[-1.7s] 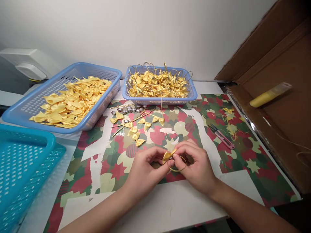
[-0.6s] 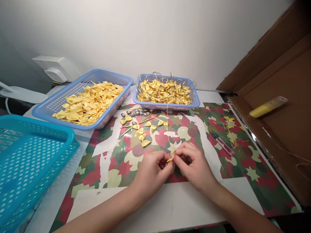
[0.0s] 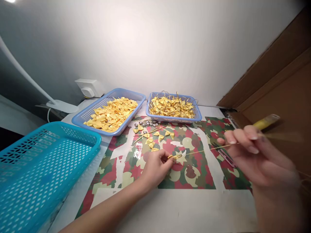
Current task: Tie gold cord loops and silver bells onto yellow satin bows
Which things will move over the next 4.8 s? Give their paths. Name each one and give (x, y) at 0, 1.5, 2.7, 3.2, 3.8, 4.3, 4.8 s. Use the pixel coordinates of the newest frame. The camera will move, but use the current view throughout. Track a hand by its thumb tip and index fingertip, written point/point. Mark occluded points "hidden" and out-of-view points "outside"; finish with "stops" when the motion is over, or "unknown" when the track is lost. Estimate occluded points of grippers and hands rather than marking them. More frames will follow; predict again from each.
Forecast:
yellow satin bow with gold cord loop and silver bell: (173, 157) (163, 144) (175, 172) (169, 151) (169, 152) (171, 155) (171, 156)
sewing needle with thread: (260, 135) hidden hidden (176, 156) (176, 158) (180, 160) (180, 161)
left hand: (174, 158)/(172, 164) (166, 144)/(162, 147) (176, 170)/(169, 175) (169, 150)/(158, 159) (170, 152)/(159, 161) (173, 155)/(171, 158) (173, 155)/(172, 159)
right hand: (254, 134)/(253, 144) (286, 168)/(284, 178) (189, 132)/(190, 136) (181, 160)/(179, 167) (183, 160)/(181, 166) (186, 162)/(183, 168) (187, 164)/(184, 170)

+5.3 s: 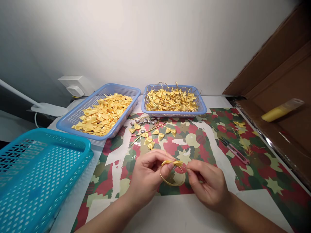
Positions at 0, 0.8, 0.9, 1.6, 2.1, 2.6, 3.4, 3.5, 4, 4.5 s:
sewing needle with thread: (184, 168) (183, 165) (184, 165) (185, 165) (185, 165) (184, 166) (184, 165) (184, 165) (185, 163) (186, 162)
left hand: (174, 163)/(173, 168) (174, 164)/(160, 170) (173, 162)/(159, 170) (175, 163)/(173, 168) (174, 164)/(174, 168) (176, 163)/(174, 168) (177, 164)/(175, 173) (177, 163)/(171, 175) (176, 163)/(162, 171) (174, 162)/(160, 171)

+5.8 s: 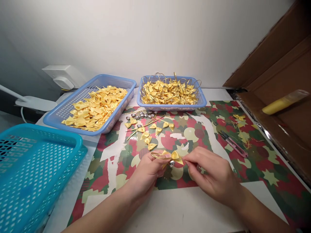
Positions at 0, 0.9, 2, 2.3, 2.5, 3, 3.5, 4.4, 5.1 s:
left hand: (173, 155)/(160, 166) (172, 153)/(169, 158) (171, 154)/(168, 161) (172, 157)/(171, 163) (173, 157)/(171, 163) (175, 156)/(165, 167) (174, 157)/(163, 166) (171, 153)/(170, 159) (174, 152)/(163, 165)
right hand: (191, 161)/(184, 166) (185, 159)/(179, 164) (189, 159)/(181, 164) (190, 161)/(182, 165) (190, 160)/(183, 165) (189, 159)/(184, 165) (189, 163)/(181, 165) (184, 158)/(181, 163) (182, 158)/(179, 163)

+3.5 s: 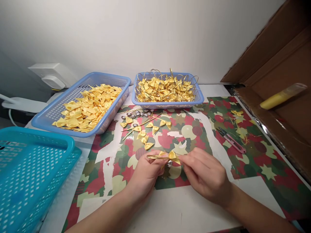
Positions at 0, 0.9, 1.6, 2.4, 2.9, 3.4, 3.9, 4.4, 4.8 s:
left hand: (171, 157)/(160, 166) (168, 152)/(167, 159) (170, 152)/(159, 165) (168, 151)/(163, 162) (172, 153)/(160, 165) (171, 156)/(158, 166) (172, 153)/(163, 165) (169, 155)/(165, 160) (169, 155)/(166, 158)
right hand: (186, 162)/(178, 165) (181, 157)/(178, 162) (179, 158)/(175, 163) (179, 161)/(176, 163) (183, 157)/(181, 165) (184, 156)/(183, 164) (186, 158)/(181, 165) (181, 158)/(180, 165) (176, 158)/(177, 165)

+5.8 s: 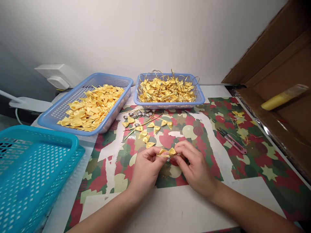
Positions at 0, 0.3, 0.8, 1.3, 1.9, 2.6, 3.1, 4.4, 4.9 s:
sewing needle with thread: hidden hidden hidden hidden hidden hidden hidden (169, 165) (192, 182)
right hand: (177, 154)/(174, 160) (176, 154)/(173, 161) (176, 154)/(172, 161) (175, 154)/(173, 162) (174, 162)/(183, 166) (176, 157)/(185, 166) (176, 158)/(184, 167) (174, 164)/(172, 165) (193, 172)/(184, 180)

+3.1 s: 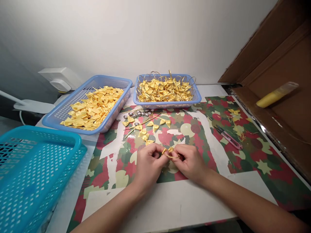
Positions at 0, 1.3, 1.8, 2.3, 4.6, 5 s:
yellow satin bow with gold cord loop and silver bell: (168, 151) (164, 148) (165, 147) (164, 142) (169, 147) (169, 149)
sewing needle with thread: hidden (166, 160) (187, 173) (268, 172) hidden hidden
left hand: (168, 153)/(166, 158) (167, 150)/(162, 156) (166, 147)/(165, 152) (164, 140)/(165, 144) (169, 146)/(167, 148) (171, 151)/(167, 150)
right hand: (174, 154)/(182, 162) (172, 158)/(170, 159) (189, 164)/(180, 172) (247, 171)/(246, 171) unknown

